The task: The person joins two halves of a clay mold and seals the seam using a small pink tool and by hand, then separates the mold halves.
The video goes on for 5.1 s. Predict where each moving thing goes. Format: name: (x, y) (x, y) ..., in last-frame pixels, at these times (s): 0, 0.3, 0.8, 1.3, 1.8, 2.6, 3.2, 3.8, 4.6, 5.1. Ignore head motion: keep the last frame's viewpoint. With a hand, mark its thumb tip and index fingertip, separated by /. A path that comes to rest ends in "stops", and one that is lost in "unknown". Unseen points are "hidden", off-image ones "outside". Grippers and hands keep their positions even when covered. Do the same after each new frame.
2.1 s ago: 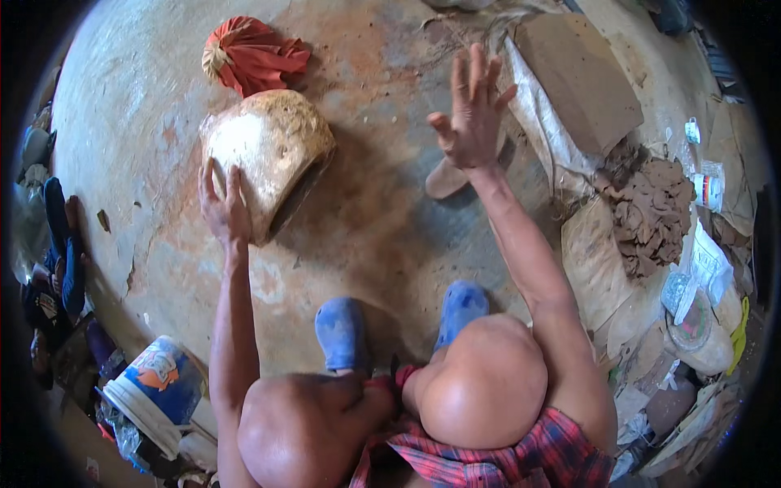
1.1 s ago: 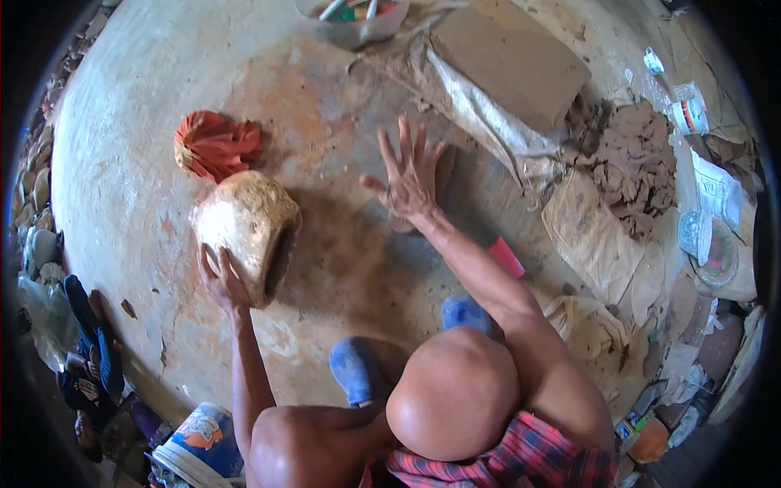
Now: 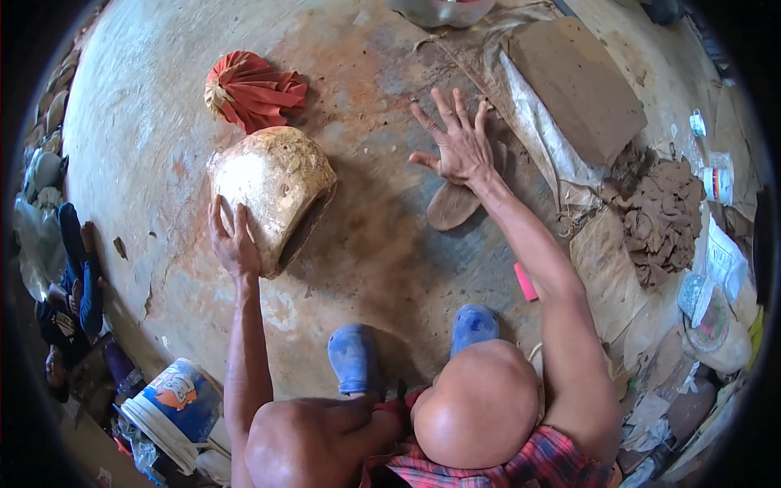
oval brown clay slab: (461, 195) (461, 195) (461, 195) (461, 195) (461, 195) (461, 195) (461, 195) (449, 193) (459, 215) (300, 331)
left hand: (238, 205)/(219, 196) (240, 207)/(219, 198) (236, 207)/(216, 197) (234, 211)/(215, 201) (237, 210)/(218, 200) (241, 203)/(220, 194) (235, 205)/(216, 197) (252, 203)/(226, 193) (306, 201)/(260, 183) (276, 256)/(349, 214)
right hand: (408, 162)/(414, 102) (397, 175)/(401, 114) (378, 222)/(374, 157) (409, 184)/(427, 121) (440, 135)/(469, 84) (426, 111)/(452, 64) (387, 184)/(403, 124) (460, 129)/(472, 116) (480, 161)/(493, 142) (398, 231)/(412, 189)

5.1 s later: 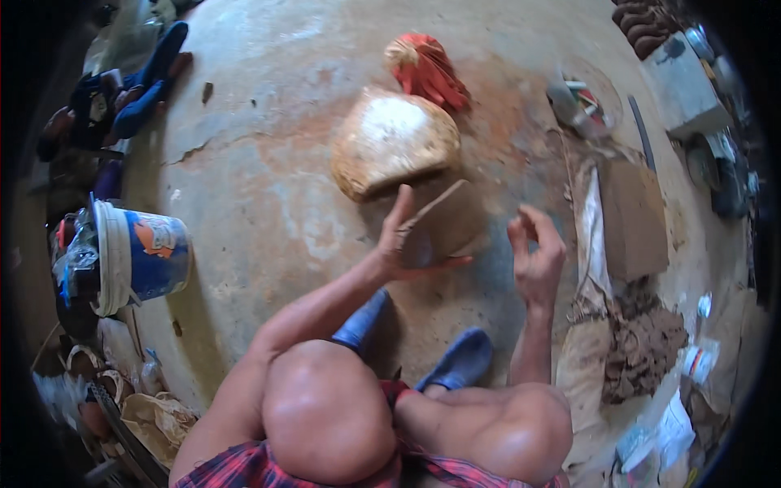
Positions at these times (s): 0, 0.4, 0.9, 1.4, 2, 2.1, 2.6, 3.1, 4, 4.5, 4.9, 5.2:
oval brown clay slab: (437, 223) (443, 273) (443, 207) (436, 190) (438, 186) (442, 187) (410, 177) (405, 183) (400, 191) (407, 192) (396, 201) (407, 188)
left hand: (399, 182)/(463, 199) (371, 219)/(426, 245) (383, 226)/(378, 213) (369, 215)/(363, 203) (366, 207)/(344, 184) (367, 203)/(346, 169) (346, 205)/(358, 169) (372, 204)/(379, 166) (380, 198)/(382, 157) (385, 196)/(384, 156) (371, 198)/(373, 161) (383, 193)/(381, 154)
right hand: (509, 223)/(522, 210) (460, 251)/(458, 231) (446, 203)/(450, 187) (441, 189)/(449, 172) (439, 183)/(452, 166) (443, 177)/(459, 153) (440, 187)/(441, 154) (456, 188)/(456, 149) (459, 179)/(444, 143) (455, 180)/(442, 141) (442, 177)/(428, 146) (434, 177)/(430, 139)

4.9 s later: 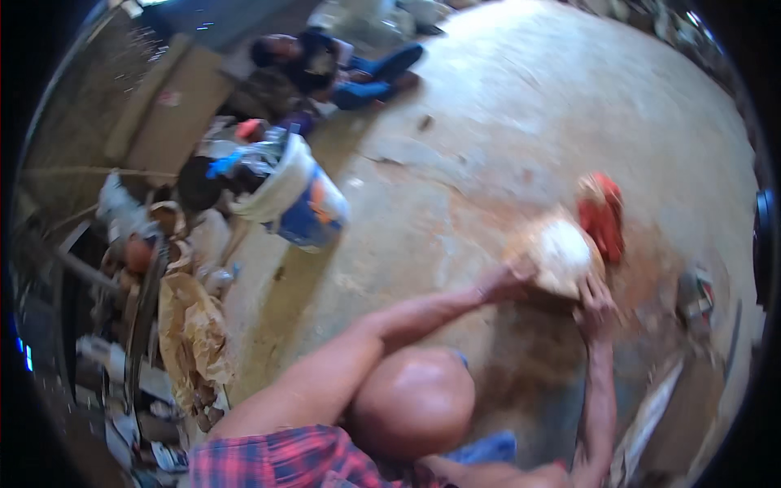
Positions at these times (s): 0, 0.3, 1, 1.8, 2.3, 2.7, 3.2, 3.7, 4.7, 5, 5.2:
left hand: (519, 294)/(537, 265) (530, 295)/(546, 263) (541, 296)/(557, 269) (543, 294)/(555, 267) (527, 299)/(553, 267) (514, 302)/(540, 262) (513, 297)/(537, 265) (513, 295)/(536, 259) (511, 296)/(531, 255) stops
right hand: (577, 306)/(581, 276) (572, 303)/(585, 271) (565, 302)/(582, 271) (555, 298)/(580, 272) (547, 296)/(579, 270) (565, 313)/(607, 287) (569, 313)/(601, 290) (566, 313)/(601, 289) (561, 311)/(602, 288) (555, 310)/(601, 292) (554, 305)/(599, 290)

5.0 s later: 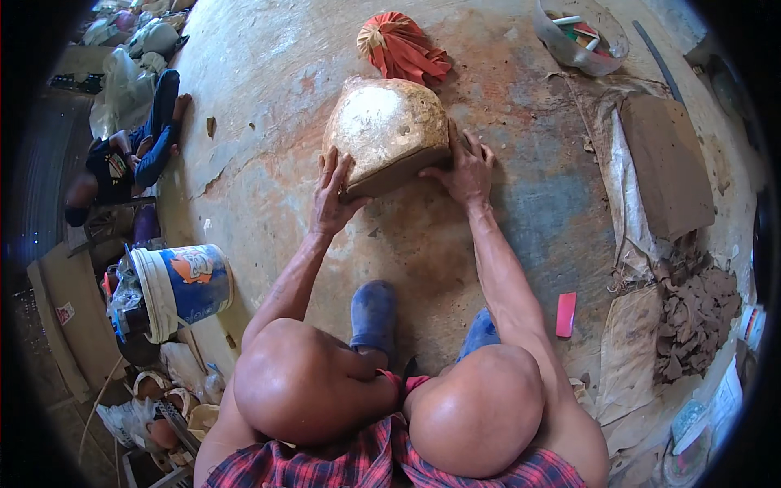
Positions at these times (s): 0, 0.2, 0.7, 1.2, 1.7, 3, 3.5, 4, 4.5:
oval brown clay slab: (397, 173) (395, 170) (396, 167) (398, 165) (387, 174) (390, 175) (377, 178) (375, 181) (372, 182)
right hand: (421, 173)/(450, 120) (416, 170)/(448, 118) (415, 171)/(451, 121) (421, 172)/(457, 109) (420, 146)/(388, 130) (410, 153)/(385, 134) (396, 153)/(377, 135) (385, 158)/(371, 139) (379, 158)/(368, 140)

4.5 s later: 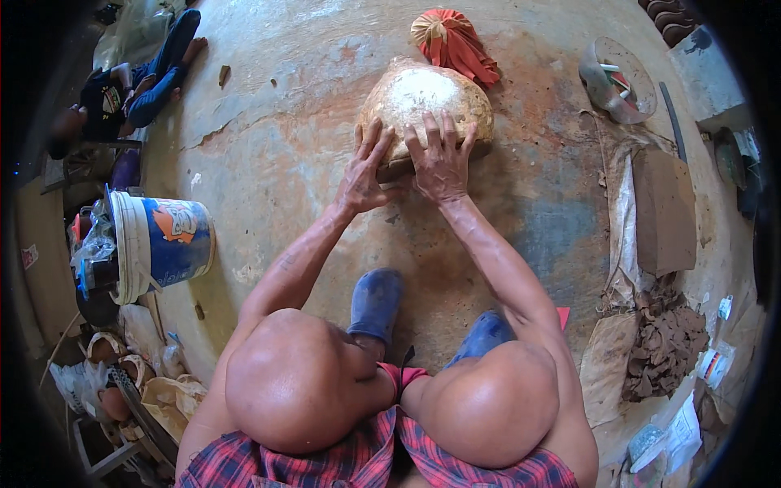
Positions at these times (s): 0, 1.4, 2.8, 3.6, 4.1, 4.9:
oval brown clay slab: (403, 168) (426, 161) (438, 157) (437, 154) (449, 154) (456, 154)
left hand: (404, 189)/(392, 128) (400, 184)/(392, 127) (405, 166)/(392, 128) (414, 162)/(388, 127) (428, 166)/(398, 130) (439, 107)/(410, 73)
right hand: (417, 146)/(411, 126) (457, 166)/(460, 114) (489, 147)/(478, 112) (464, 152)/(476, 113) (469, 144)/(481, 104) (493, 129)/(496, 119)

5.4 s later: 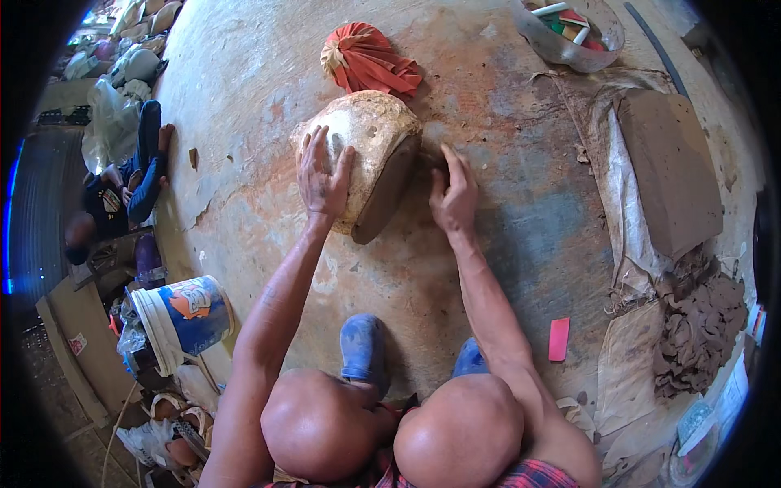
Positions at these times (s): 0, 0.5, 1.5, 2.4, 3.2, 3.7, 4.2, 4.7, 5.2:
small lump of clay: hidden hidden hidden (408, 213) (407, 215) (395, 236) (375, 255) (371, 219) (376, 193)
right hand: (434, 170)/(433, 151) (424, 167)/(424, 149) (417, 205)/(421, 187) (395, 216)/(398, 200) (398, 222)/(401, 209) (379, 247)/(388, 224) (356, 254)/(372, 230) (361, 221)/(367, 197) (376, 202)/(379, 181)

